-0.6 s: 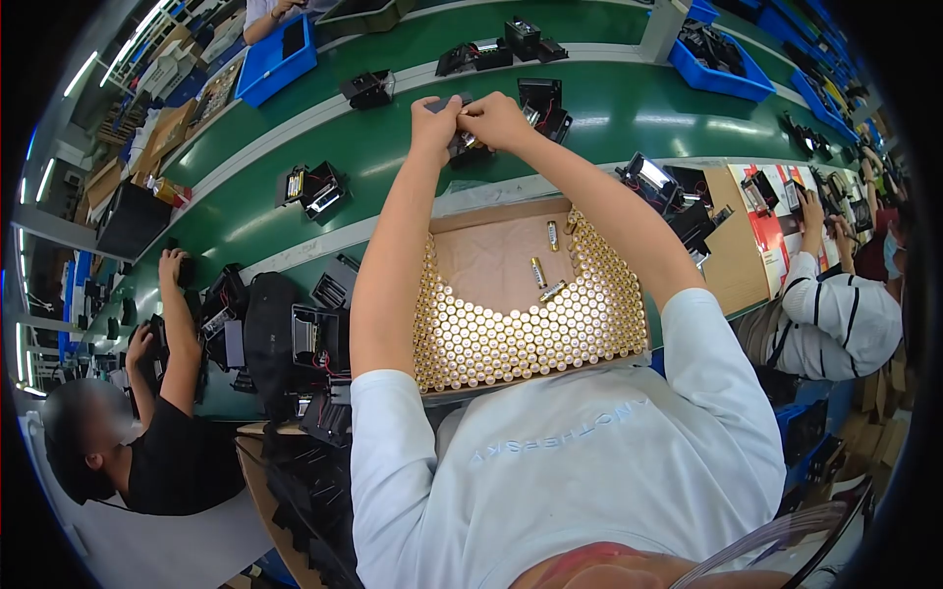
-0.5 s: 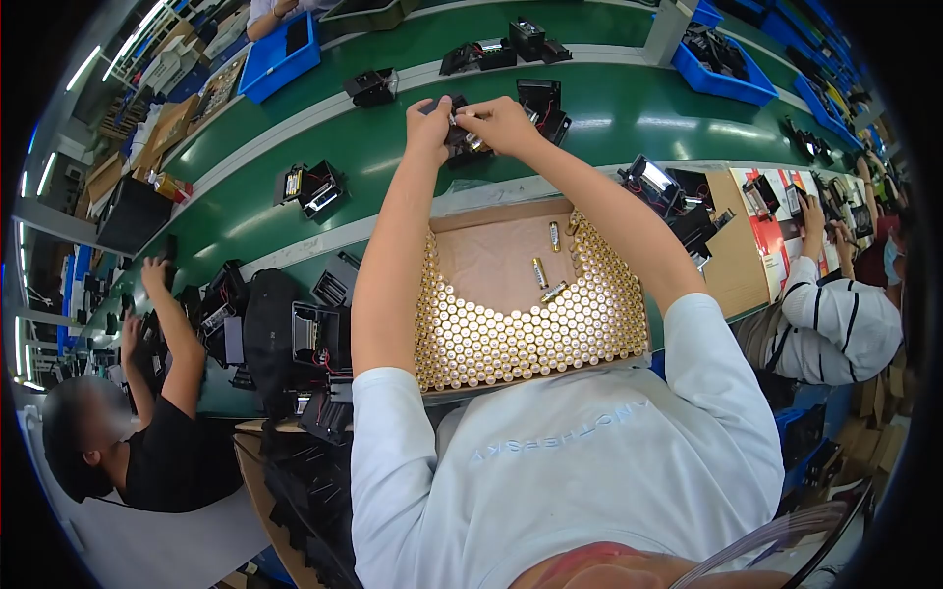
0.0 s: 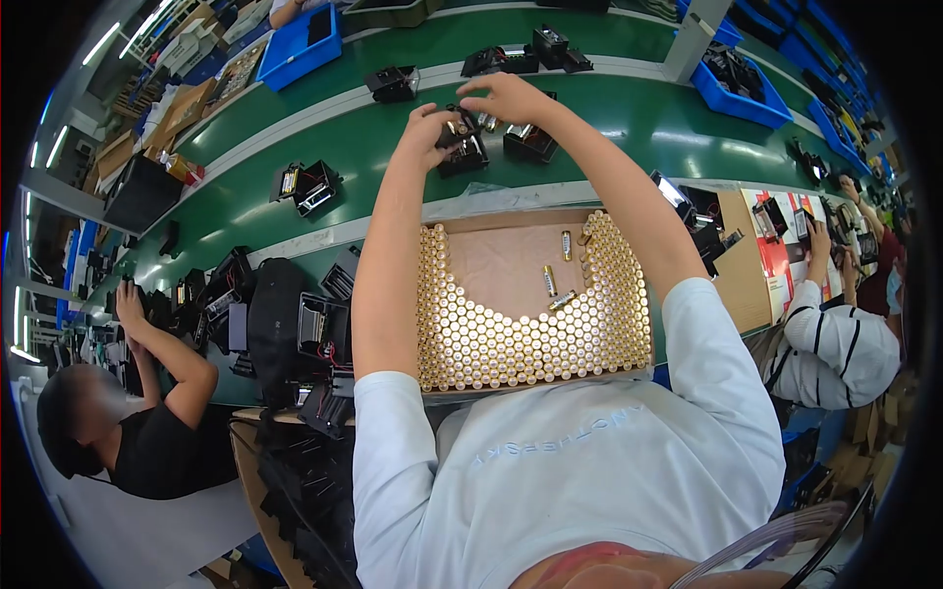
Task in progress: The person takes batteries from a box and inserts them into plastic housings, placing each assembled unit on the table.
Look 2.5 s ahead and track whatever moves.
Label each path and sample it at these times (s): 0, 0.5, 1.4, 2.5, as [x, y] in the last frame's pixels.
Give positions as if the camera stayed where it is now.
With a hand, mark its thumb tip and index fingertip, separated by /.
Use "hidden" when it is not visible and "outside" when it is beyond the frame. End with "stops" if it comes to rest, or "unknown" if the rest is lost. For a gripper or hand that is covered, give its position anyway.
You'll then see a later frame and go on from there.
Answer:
black plastic housing: [461, 143] [438, 148] [398, 161] [398, 161]
black plastic housing: [530, 138] [530, 138] [490, 141] [566, 121]
gold and silver battery: [548, 280] [548, 280] [539, 273] [535, 105]
gold and silver battery: [561, 300] [561, 300] [561, 300] [555, 132]
left hand: [458, 119]/[434, 105] [446, 127]/[419, 100] [462, 108]/[440, 93] [504, 122]/[478, 89]
right hand: [463, 105]/[459, 93] [433, 112]/[466, 126] [551, 283]/[561, 267] [539, 113]/[545, 120]

